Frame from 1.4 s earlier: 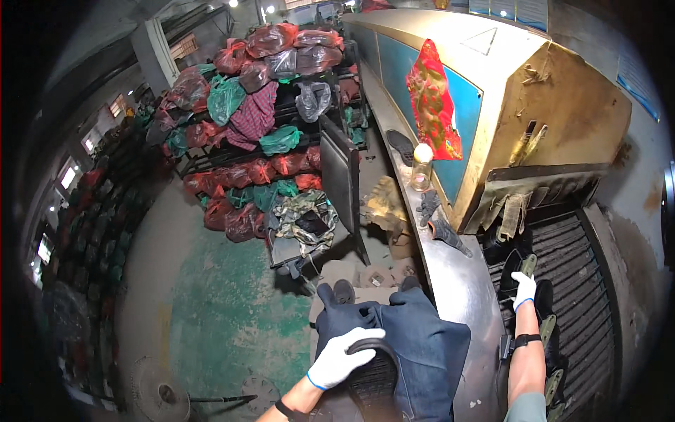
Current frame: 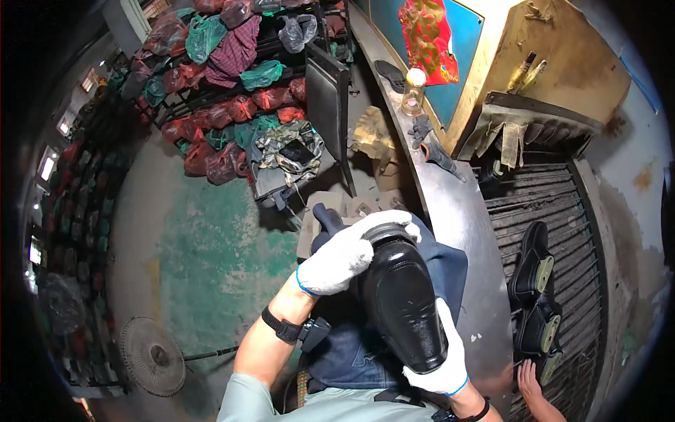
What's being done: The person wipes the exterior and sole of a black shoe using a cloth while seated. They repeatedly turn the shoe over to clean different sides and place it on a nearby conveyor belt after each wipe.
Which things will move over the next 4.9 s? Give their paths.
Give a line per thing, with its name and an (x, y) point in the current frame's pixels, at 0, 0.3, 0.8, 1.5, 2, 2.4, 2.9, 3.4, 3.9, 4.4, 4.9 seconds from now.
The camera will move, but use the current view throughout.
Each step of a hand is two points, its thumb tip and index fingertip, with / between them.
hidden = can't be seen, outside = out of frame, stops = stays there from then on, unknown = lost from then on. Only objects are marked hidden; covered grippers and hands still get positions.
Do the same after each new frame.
black shoe upper on last: (404, 304) (404, 299) (410, 280) (392, 295) (377, 268) (383, 246) (389, 246) (393, 299) (414, 320) (362, 303) (383, 300)
black rubber sole: (380, 258) (380, 261) (395, 245) (428, 363) (415, 359) (400, 336) (393, 317) (378, 352) (373, 319) (384, 317) (399, 291)
left hand: (367, 256)/(409, 219) (371, 260)/(412, 221) (410, 305)/(434, 202) (395, 371)/(415, 354) (381, 347)/(393, 318) (382, 297)/(368, 261) (388, 293)/(380, 266) (408, 353)/(363, 295) (382, 289)/(370, 264) (349, 279)/(389, 285) (359, 293)/(372, 276)
right hand: (403, 370)/(437, 304) (400, 366)/(432, 300) (394, 340)/(426, 275) (438, 386)/(415, 354) (417, 364)/(396, 328) (402, 310)/(407, 278) (396, 307)/(411, 263) (445, 342)/(434, 293) (447, 326)/(414, 312) (416, 283)/(396, 276) (387, 283)/(404, 235)

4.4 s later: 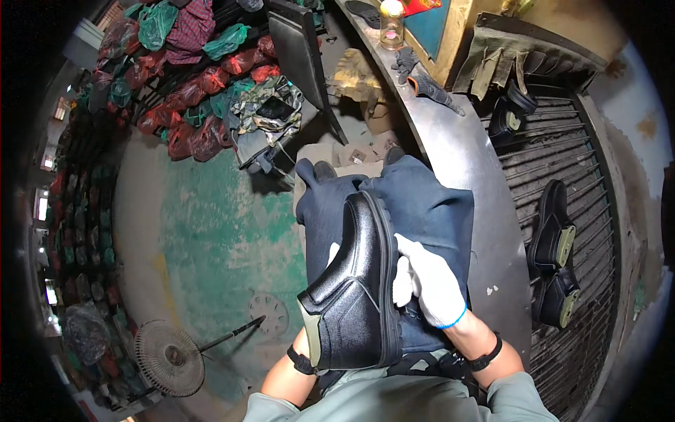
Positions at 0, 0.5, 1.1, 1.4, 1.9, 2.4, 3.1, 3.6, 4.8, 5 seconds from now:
black shoe upper on last: (348, 285) (377, 285) (400, 282) (516, 224) (538, 180) (550, 181) (553, 176) hidden (547, 203) (547, 203)
black rubber sole: (387, 280) (396, 250) (369, 292) (489, 233) hidden hidden hidden hidden (529, 207) (529, 207)
black rubber sole: (521, 100) (521, 100) (521, 100) hidden hidden hidden hidden hidden (532, 125) (529, 154)
left hand: (335, 252)/(382, 256) (345, 272)/(363, 244) (393, 231)/(382, 198) (383, 242)/(387, 217) (410, 265)/(407, 249) (417, 262)/(417, 251) (411, 268)/(412, 253) (418, 273)/(423, 260) (442, 215)/(443, 202) (461, 187)/(459, 175)
right hand: (413, 252)/(391, 241) (375, 261)/(392, 197) (424, 344)/(423, 256) (556, 244)/(545, 218) (549, 185)/(558, 161) (558, 192)/(565, 167) (563, 197)/(570, 171) (566, 199)/(574, 174) (528, 157)/(527, 142) (502, 227)/(516, 195)

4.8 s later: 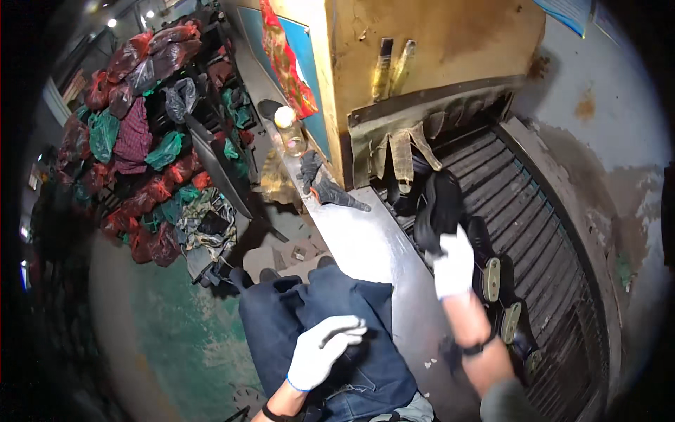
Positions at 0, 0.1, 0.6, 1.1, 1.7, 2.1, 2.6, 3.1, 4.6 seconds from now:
black shoe upper on last: (406, 198) (406, 198) (437, 215) (465, 272) (347, 336) (337, 367) (304, 379) (298, 374) (276, 352)
black rubber sole: (440, 211) (418, 268) (337, 370) (322, 372) (242, 407) (216, 381) (221, 373) (213, 367) (244, 393)
left hand: (344, 338)/(350, 320) (352, 316)/(366, 289) (344, 370)/(325, 322) (375, 363)/(360, 311) (259, 362)/(265, 326) (241, 317)/(274, 288) (248, 353)/(289, 293) (253, 347)/(291, 295) (347, 407)/(344, 394)
right hand: (447, 238)/(448, 218) (414, 329)/(430, 291) (431, 222)/(449, 209) (494, 301)/(467, 270) (376, 372)/(388, 306) (362, 415)/(406, 330) outside/(364, 360) outside/(350, 357) (352, 408)/(328, 392)

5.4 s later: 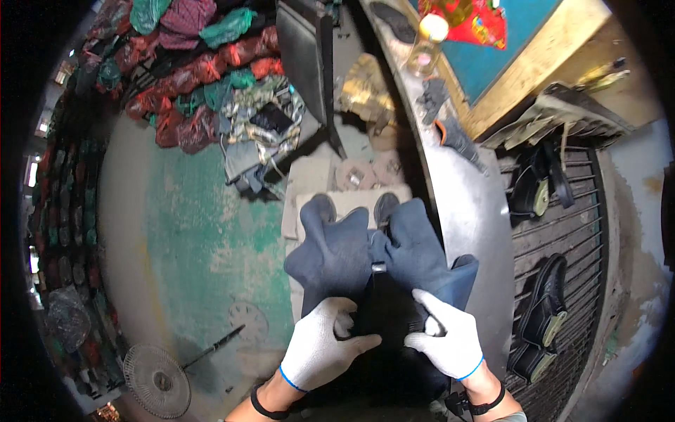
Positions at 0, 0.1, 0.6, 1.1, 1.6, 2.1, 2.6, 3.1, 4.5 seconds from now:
black shoe upper on last: (382, 295) (384, 288) (382, 358) (405, 335) (404, 332) (365, 380) (345, 358) (494, 317) (548, 281)
black rubber sole: (385, 327) (389, 314) (367, 417) (371, 315) (370, 332) (356, 350) (343, 318) (473, 309) (530, 278)
black rubber sole: (559, 177) (559, 177) (559, 177) (559, 177) (559, 177) (559, 177) (559, 177) (559, 177) (407, 318)
left hand: (374, 338)/(352, 308) (374, 334)/(359, 307) outside/(337, 394) (394, 410)/(407, 389) (373, 308)/(361, 276) (355, 394)/(342, 318) (318, 333)/(308, 312) (399, 318)/(435, 311) (410, 317)/(418, 287)
right hand: (406, 342)/(417, 297) (406, 338)/(418, 296) (387, 412)/(413, 398) (433, 350)/(408, 342) (426, 361)/(409, 334) (382, 407)/(415, 336) (353, 397)/(360, 354) (499, 367)/(504, 327) (492, 293)/(513, 274)

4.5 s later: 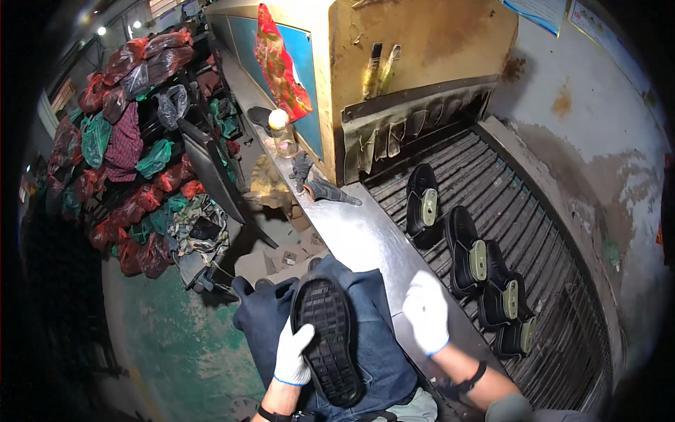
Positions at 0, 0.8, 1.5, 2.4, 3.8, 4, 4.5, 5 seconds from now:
black shoe upper on last: (423, 206) (432, 216) (340, 331) (306, 361) (275, 342) (290, 332) (311, 329) (264, 308)
black rubber sole: (328, 340) (325, 346) (296, 311) (281, 311) (306, 306) (328, 332) (348, 364) (341, 370)
left hand: (314, 331)/(321, 311) (293, 328)/(306, 303) (234, 310)/(261, 271) (222, 330)/(256, 273) (329, 407)/(353, 384) (356, 403)/(370, 386) (366, 403)/(369, 389) (309, 375)/(297, 347)
right hand: (408, 296)/(420, 272) (452, 233)/(434, 227) (372, 392)/(384, 312) (349, 415)/(354, 339) (321, 357)/(310, 287) (314, 311)/(301, 287) (353, 404)/(324, 392) (333, 377)/(322, 350)

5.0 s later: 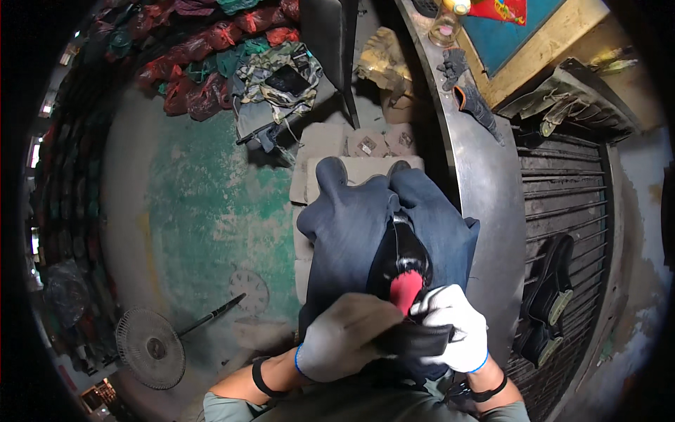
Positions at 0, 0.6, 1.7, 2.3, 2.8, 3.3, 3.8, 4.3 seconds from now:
black shoe upper on last: (402, 264) (407, 241) (426, 311) (368, 331) (393, 328) (398, 328) (529, 268) (550, 232)
black rubber sole: (411, 338) (406, 286) (382, 300) (398, 310) (396, 260) (371, 333) (506, 255) (538, 225)
left hand: (389, 347)/(399, 314) (397, 289)/(378, 267) (344, 343)/(362, 314) (321, 267)/(384, 267) (361, 283)/(382, 263) (392, 285)/(388, 256) (448, 327)/(455, 305) outside
right hand: (417, 360)/(420, 323) (417, 300)/(438, 257) (454, 361)/(434, 296) (398, 368)/(435, 297) (396, 317)/(430, 265) (394, 388)/(423, 314) (545, 289)/(541, 282) (540, 239)/(558, 219)

